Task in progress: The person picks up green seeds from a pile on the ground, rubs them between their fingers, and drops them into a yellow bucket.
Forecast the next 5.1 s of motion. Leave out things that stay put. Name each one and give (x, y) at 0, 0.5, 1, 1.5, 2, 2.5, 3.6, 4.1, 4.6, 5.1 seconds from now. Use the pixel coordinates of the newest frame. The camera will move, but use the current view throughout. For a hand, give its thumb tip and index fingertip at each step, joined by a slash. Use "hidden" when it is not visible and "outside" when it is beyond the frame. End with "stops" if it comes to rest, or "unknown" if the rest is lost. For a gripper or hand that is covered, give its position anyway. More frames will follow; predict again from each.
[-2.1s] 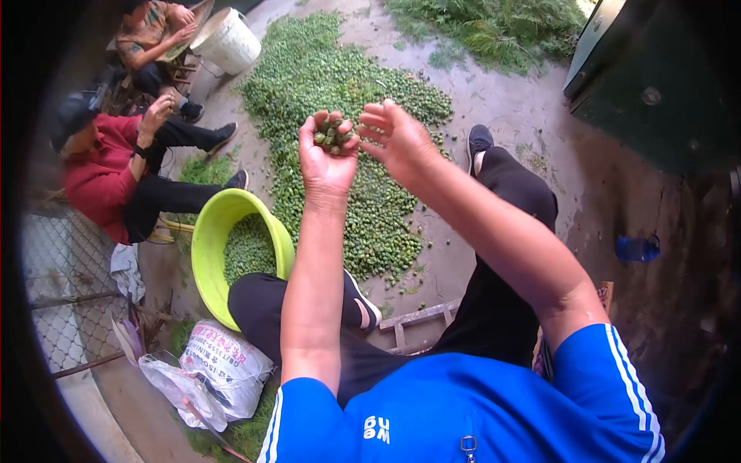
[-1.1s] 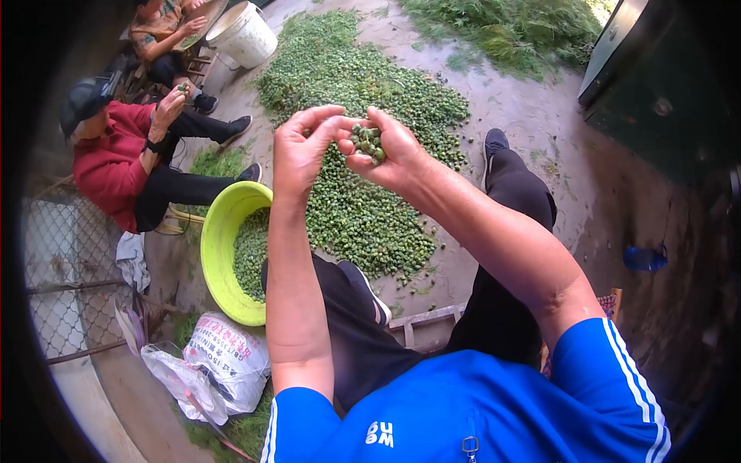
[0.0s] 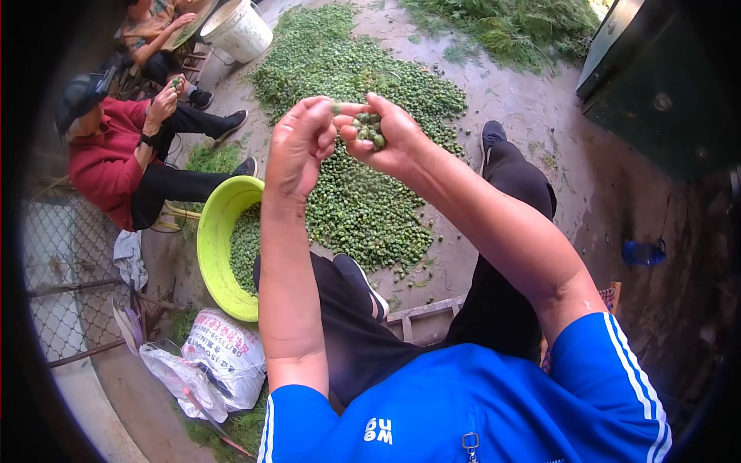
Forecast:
handful of green seeds: (368, 130) (381, 109) (381, 110) (381, 111) (380, 107) (374, 104) (363, 116) (363, 122) (357, 126) (351, 142)
left hand: (324, 105)/(329, 99) (376, 127)/(375, 115) (378, 128)/(380, 116) (354, 116)/(356, 105) (330, 106)/(352, 99) (179, 192)/(199, 177) (329, 134)/(329, 121) (355, 136)/(349, 122) (311, 130)/(320, 118) (336, 132)/(336, 120)
right hand: (372, 95)/(346, 110) (397, 82)/(361, 78) (396, 82)/(357, 81) (396, 79)/(361, 81) (399, 76)/(363, 79) (394, 72)/(349, 72) (382, 80)/(336, 89) (377, 86)/(330, 94) (374, 89)/(326, 102) (365, 102)/(319, 118)

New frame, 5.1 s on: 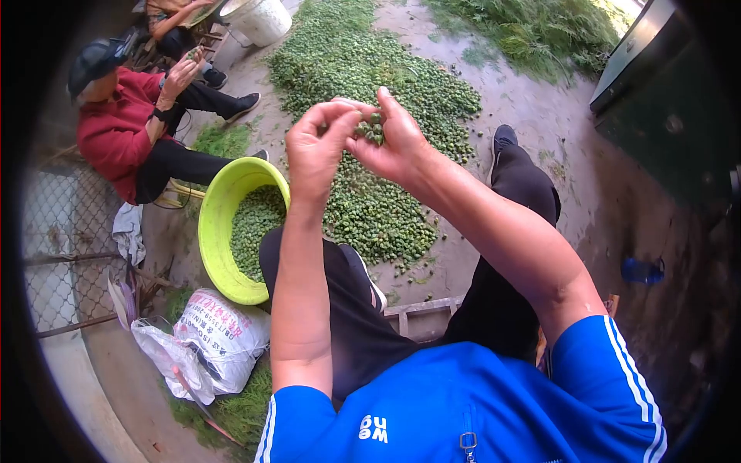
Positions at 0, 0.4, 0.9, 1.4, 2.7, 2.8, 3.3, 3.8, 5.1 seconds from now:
handful of green seeds: (369, 131) (371, 139) (370, 122) (370, 128) (370, 133) (372, 133) (375, 131) (381, 120) (374, 128)
left hand: (358, 117)/(359, 106) (367, 125)/(369, 114) (324, 118)/(328, 110) (358, 130)/(357, 116) (354, 133)/(353, 112) (357, 133)/(357, 114) (342, 127)/(338, 115) (337, 120)/(342, 113) (377, 141)/(370, 124)
right hand: (387, 92)/(340, 103) (378, 92)/(353, 106) (392, 80)/(338, 91) (387, 85)/(335, 99) (379, 86)/(328, 100) (379, 87)/(330, 101) (384, 84)/(333, 97) (408, 72)/(346, 78) (394, 80)/(339, 92)

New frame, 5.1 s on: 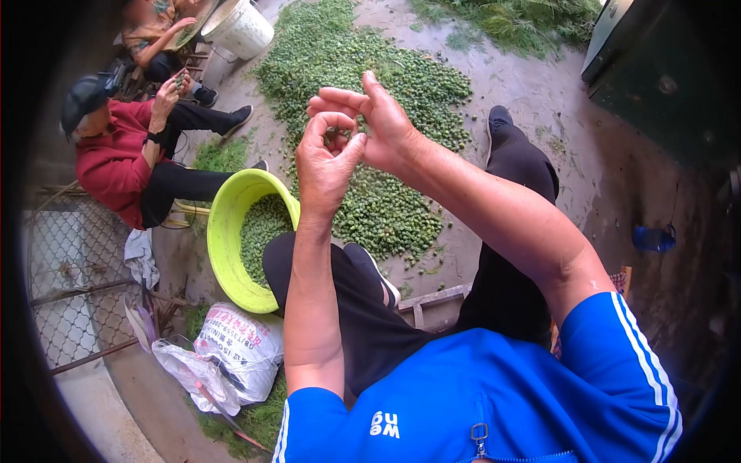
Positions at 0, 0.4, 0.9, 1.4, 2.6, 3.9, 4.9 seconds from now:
handful of green seeds: (359, 125) (358, 125) (357, 131) (358, 130) (308, 135) hidden hidden
left hand: (362, 137)/(353, 122) (359, 135)/(355, 116) (364, 141)/(357, 129) (361, 134)/(360, 120) (287, 129)/(303, 112) (378, 144)/(376, 138) (386, 184)/(384, 168)
right hand: (371, 75)/(320, 94) (371, 77)/(320, 94) (366, 83)/(317, 106) (364, 84)/(316, 107) (509, 41)/(474, 40) (487, 26)/(460, 28) (507, 48)/(477, 45)

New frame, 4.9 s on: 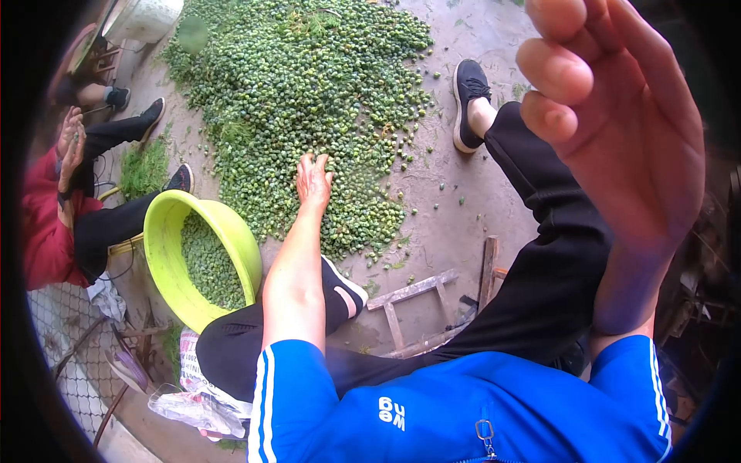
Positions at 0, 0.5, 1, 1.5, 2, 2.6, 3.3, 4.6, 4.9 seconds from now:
handful of green seeds: hidden (293, 170) (261, 166) (233, 171) (247, 135) (231, 143) (230, 200) (246, 188) (248, 196)
left hand: (330, 175)/(325, 156) (277, 161)/(283, 158) (164, 161)/(210, 156) (217, 253)/(261, 157) (112, 223)/(104, 167) (149, 216)/(144, 190) (146, 195)/(149, 179) (178, 214)/(189, 188) (159, 228)/(162, 185)
right hand: (614, 51)/(545, 17) outside/(375, 3) (294, 64)/(226, 90) (244, 101)/(212, 127) (254, 61)/(184, 83) (253, 49)/(159, 96) (174, 146)/(178, 162) (222, 130)/(185, 175) (212, 124)/(183, 193)

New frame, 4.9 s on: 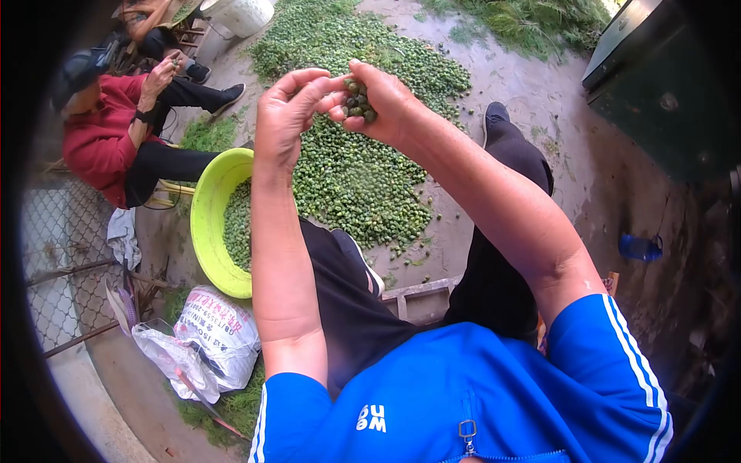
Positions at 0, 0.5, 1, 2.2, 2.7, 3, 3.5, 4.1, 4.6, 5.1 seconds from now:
handful of green seeds: (358, 102) (360, 108) (367, 87) (364, 100) (371, 99) (371, 99) (368, 82) (372, 79) (369, 87) (365, 92)
left hand: (325, 79)/(327, 72) (351, 98)/(343, 89) (194, 171)/(182, 163) (375, 108)/(378, 79) (379, 106)/(385, 84) (377, 106)/(378, 90) (305, 68)/(325, 61) (311, 70)/(319, 62) (358, 85)/(354, 75) (358, 86)/(355, 71)
right hand: (355, 63)/(325, 87) (355, 61)/(332, 90) (377, 53)/(335, 56) (379, 59)/(332, 69) (394, 56)/(343, 62) (393, 55)/(340, 63) (401, 48)/(347, 47) (403, 41)/(344, 42) (394, 46)/(334, 50) (386, 49)/(330, 59)

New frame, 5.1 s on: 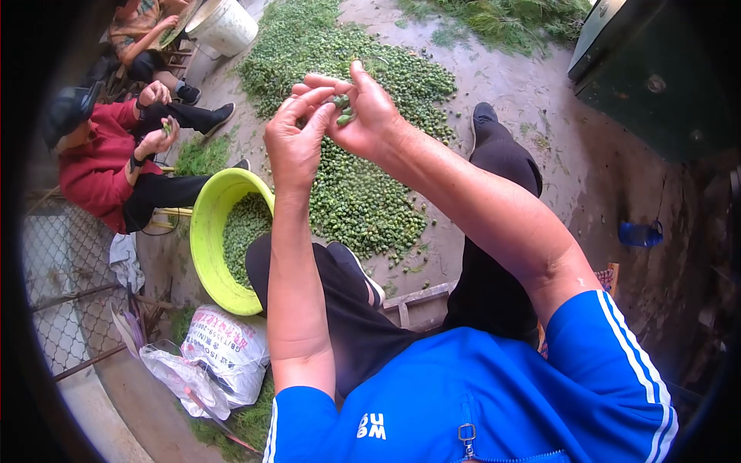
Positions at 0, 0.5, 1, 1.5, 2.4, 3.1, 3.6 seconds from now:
left hand: (333, 105)/(330, 91) (325, 111)/(326, 102) (239, 127)/(240, 118) (285, 114)/(287, 89) (352, 113)/(345, 108) (362, 118)/(361, 111) (284, 97)/(297, 92)
right hand: (360, 65)/(305, 80) (373, 57)/(318, 68) (371, 58)/(316, 69) (367, 54)/(308, 72) (365, 61)/(313, 77) (371, 66)/(328, 83) (544, 43)/(496, 19)

